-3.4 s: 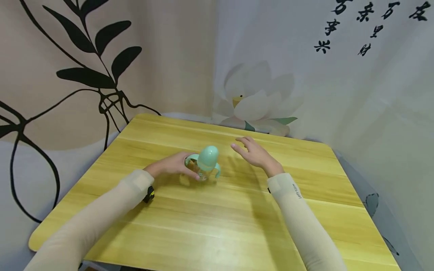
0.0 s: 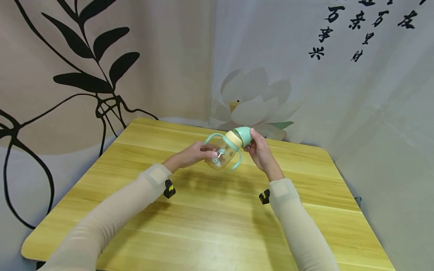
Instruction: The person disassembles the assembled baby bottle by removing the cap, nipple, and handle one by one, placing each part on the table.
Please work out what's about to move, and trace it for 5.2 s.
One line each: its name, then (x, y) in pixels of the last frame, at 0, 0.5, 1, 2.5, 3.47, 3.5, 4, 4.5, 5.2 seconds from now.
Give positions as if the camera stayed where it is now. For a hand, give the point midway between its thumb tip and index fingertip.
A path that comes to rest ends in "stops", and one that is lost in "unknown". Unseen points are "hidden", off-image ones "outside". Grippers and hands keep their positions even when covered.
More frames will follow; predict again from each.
clear baby bottle body: (219, 155) (218, 151) (216, 147) (217, 145) (217, 148) stops
mint green bottle cap: (243, 135) (251, 128) (255, 147) (257, 160) stops
nipple with cream collar and straw: (233, 139) (230, 134) (227, 130) (231, 132) (232, 136) stops
mint green bottle handle ring: (229, 145) (227, 140) (224, 136) (226, 137) (225, 139) stops
left hand: (216, 155) (212, 149) (211, 145) (214, 148) (217, 151) (218, 151) (217, 153) stops
right hand: (241, 133) (252, 125) (255, 143) (234, 134) (228, 136) (228, 136) (228, 134) (225, 133) (230, 129)

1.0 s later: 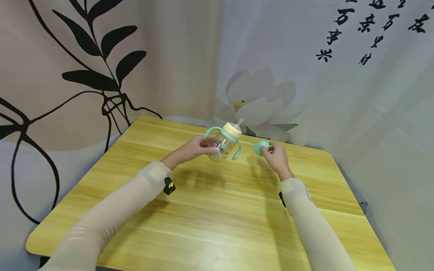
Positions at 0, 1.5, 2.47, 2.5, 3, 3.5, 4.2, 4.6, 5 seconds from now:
mint green bottle cap: (261, 148) (265, 162) stops
nipple with cream collar and straw: (233, 130) (236, 133) (237, 137) (237, 137) (237, 136) (236, 135) (236, 137) (235, 143) (237, 150)
mint green bottle handle ring: (229, 136) (231, 138) (230, 140) (230, 140) (231, 140) (233, 141) (230, 143) (228, 146) (231, 150)
left hand: (216, 146) (219, 149) (222, 151) (222, 151) (221, 153) (219, 154) (219, 155) (217, 149) (218, 151)
right hand: (260, 144) (240, 134) (233, 136) (233, 136) (233, 135) (231, 133) (235, 129) (239, 138) (235, 148)

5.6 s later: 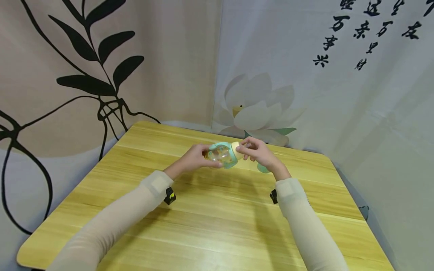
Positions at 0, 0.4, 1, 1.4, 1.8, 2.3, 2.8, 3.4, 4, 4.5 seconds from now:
clear baby bottle body: (219, 155) (218, 160) (213, 139) (216, 147) (220, 152) (221, 155) (219, 160) (210, 160) stops
nipple with cream collar and straw: (237, 150) (239, 149) (235, 129) (238, 141) (242, 151) (242, 151) (241, 153) (255, 145) (267, 136) (264, 149)
mint green bottle handle ring: (231, 153) (231, 153) (227, 133) (228, 141) (233, 150) (233, 153) (231, 156) (221, 154) stops
left hand: (217, 159) (216, 160) (213, 141) (215, 146) (219, 152) (220, 158) (216, 160) (206, 158) (206, 162) (206, 162)
right hand: (235, 148) (236, 149) (242, 143) (239, 145) (240, 148) (238, 150) (236, 151) (249, 144) (261, 136) (262, 148)

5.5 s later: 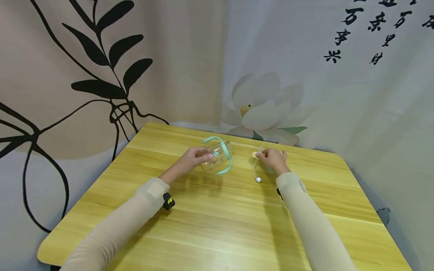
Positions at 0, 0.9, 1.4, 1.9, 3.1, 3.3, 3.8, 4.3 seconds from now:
clear baby bottle body: (214, 156) (220, 157) (223, 156) (228, 146) (227, 143) (226, 140) (219, 141) (220, 143)
mint green bottle handle ring: (225, 150) (231, 150) (234, 149) (237, 138) (236, 132) (236, 129) (248, 108) (244, 129)
left hand: (210, 155) (217, 156) (218, 156) (223, 144) (222, 143) (221, 141) (213, 141) (214, 144)
right hand: (255, 153) (259, 153) (257, 144) (244, 146) (242, 144) (242, 141) (253, 127) (248, 141)

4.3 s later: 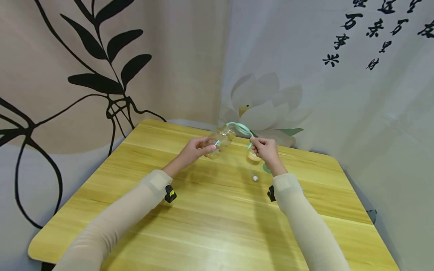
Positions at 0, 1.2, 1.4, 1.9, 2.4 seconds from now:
clear baby bottle body: (218, 142) (218, 147) (219, 147) (210, 140) (200, 139)
mint green bottle handle ring: (242, 129) (232, 153) stops
left hand: (212, 143) (211, 148) (212, 149) (208, 143) (200, 138)
right hand: (246, 141) (238, 162) (238, 162) (240, 157) (243, 152)

